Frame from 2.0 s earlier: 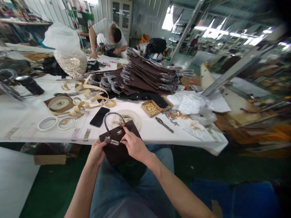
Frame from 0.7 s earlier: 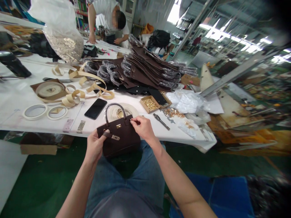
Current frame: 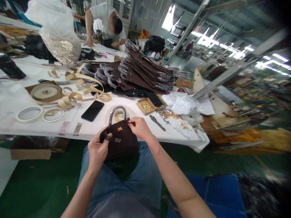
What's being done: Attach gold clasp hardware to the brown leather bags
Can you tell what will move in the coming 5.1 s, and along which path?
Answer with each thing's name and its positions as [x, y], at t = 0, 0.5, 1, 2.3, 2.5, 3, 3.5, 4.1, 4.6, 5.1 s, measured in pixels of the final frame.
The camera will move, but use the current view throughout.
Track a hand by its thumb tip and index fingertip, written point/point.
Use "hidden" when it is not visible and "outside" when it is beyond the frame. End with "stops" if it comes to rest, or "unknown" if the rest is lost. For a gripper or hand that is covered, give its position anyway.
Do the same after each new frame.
brown leather handbag with beige lining: [121, 141] [120, 140] [122, 141] [129, 143] [135, 142] [152, 163] [165, 166] [128, 145] [127, 141] [129, 143]
left hand: [112, 134]/[108, 127] [111, 138]/[109, 132] [112, 137]/[109, 130] [120, 140]/[118, 133] [126, 145]/[123, 133] [132, 163]/[161, 151] [115, 139]/[113, 98] [114, 113]/[109, 120] [112, 114]/[108, 106] [128, 118]/[129, 108]
right hand: [129, 124]/[127, 125] [136, 127]/[146, 120] [136, 129]/[136, 126] [125, 159]/[126, 153] [114, 162]/[127, 142] [143, 155]/[155, 152] [206, 168]/[209, 156] [140, 111]/[139, 110] [134, 113]/[135, 112] [135, 113]/[136, 113]

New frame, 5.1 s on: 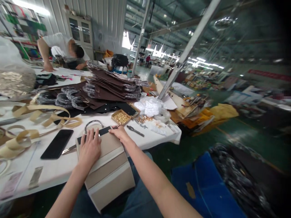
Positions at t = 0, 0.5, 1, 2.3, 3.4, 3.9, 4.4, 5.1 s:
small metal clasp backing plate: hidden hidden [147, 124] [80, 140] stops
left hand: [100, 140]/[100, 128] [100, 142]/[104, 132] [99, 141]/[101, 133] [79, 144]/[77, 136] stops
right hand: [108, 131]/[110, 129] [144, 123]/[143, 123] [148, 127]/[147, 126] [79, 145]/[77, 141] [80, 145]/[77, 144] [81, 142]/[76, 142] [78, 142]/[78, 141] [79, 142]/[76, 139]

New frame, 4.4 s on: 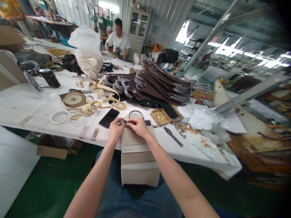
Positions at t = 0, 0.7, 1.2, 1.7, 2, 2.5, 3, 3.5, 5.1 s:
brown leather handbag with beige lining: [139, 154] [139, 153] [139, 154] [138, 153] [138, 153] [138, 153] [139, 153] [139, 152] [133, 151]
dark metal hand tool: [173, 136] [173, 136] [173, 136] [173, 136] [173, 136] [173, 136] [173, 136] [172, 133] [137, 123]
right hand: [127, 124]/[126, 123] [127, 124]/[125, 121] [127, 127]/[126, 124] [128, 127]/[126, 123] [128, 127]/[126, 123] [128, 127]/[125, 128] [135, 123]/[132, 125] [168, 131]/[170, 132] [135, 111]/[136, 123]

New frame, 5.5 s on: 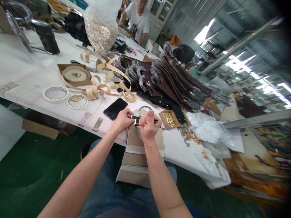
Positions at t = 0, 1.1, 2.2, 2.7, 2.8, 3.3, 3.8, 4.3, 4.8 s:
brown leather handbag with beige lining: [138, 154] [135, 153] [138, 155] [137, 155] [137, 155] [139, 155] [140, 151] [145, 155] [148, 149]
dark metal hand tool: [148, 122] hidden hidden [148, 116] [148, 116] [151, 118] [147, 116] [175, 134] [170, 135]
left hand: [133, 122]/[133, 116] [135, 121]/[133, 116] [132, 121]/[135, 116] [133, 122]/[134, 116] [133, 122]/[134, 116] [134, 121]/[135, 116] [134, 121]/[135, 116] [134, 120]/[135, 116] [160, 126]/[156, 122]

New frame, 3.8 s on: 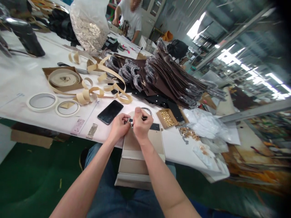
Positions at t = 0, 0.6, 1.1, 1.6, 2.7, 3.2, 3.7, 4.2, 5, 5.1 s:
brown leather handbag with beige lining: [137, 156] [143, 159] [145, 152] hidden [144, 153] [145, 155] stops
dark metal hand tool: [141, 119] [171, 133] [165, 133] [174, 146] stops
small metal clasp backing plate: hidden hidden hidden hidden [196, 139] [171, 133] [156, 125] [156, 126] stops
left hand: [129, 124]/[130, 118] [130, 123]/[130, 118] [156, 127]/[153, 123] unknown
right hand: [135, 108]/[135, 121] [165, 131]/[165, 131] [164, 134]/[165, 133] [188, 140]/[187, 138] [203, 142]/[199, 139] [182, 135]/[176, 135] [160, 132]/[160, 129] [161, 132]/[160, 130] [163, 132]/[160, 131] [165, 131]/[162, 129]

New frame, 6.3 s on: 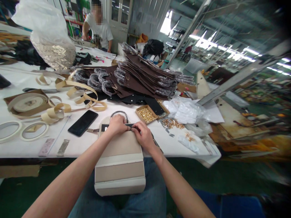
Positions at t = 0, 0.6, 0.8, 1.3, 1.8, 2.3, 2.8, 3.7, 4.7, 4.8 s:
dark metal hand tool: [156, 143] [156, 143] [156, 143] [156, 143] [156, 143] [153, 136] [148, 126] [133, 123] [135, 122] [137, 124]
right hand: [134, 128]/[132, 127] [133, 130]/[131, 127] [134, 131]/[131, 128] [134, 132]/[133, 130] [135, 132]/[131, 130] [146, 131]/[150, 130] [151, 114]/[151, 126] [131, 111]/[135, 123] [134, 110]/[137, 122] [136, 112]/[138, 124]

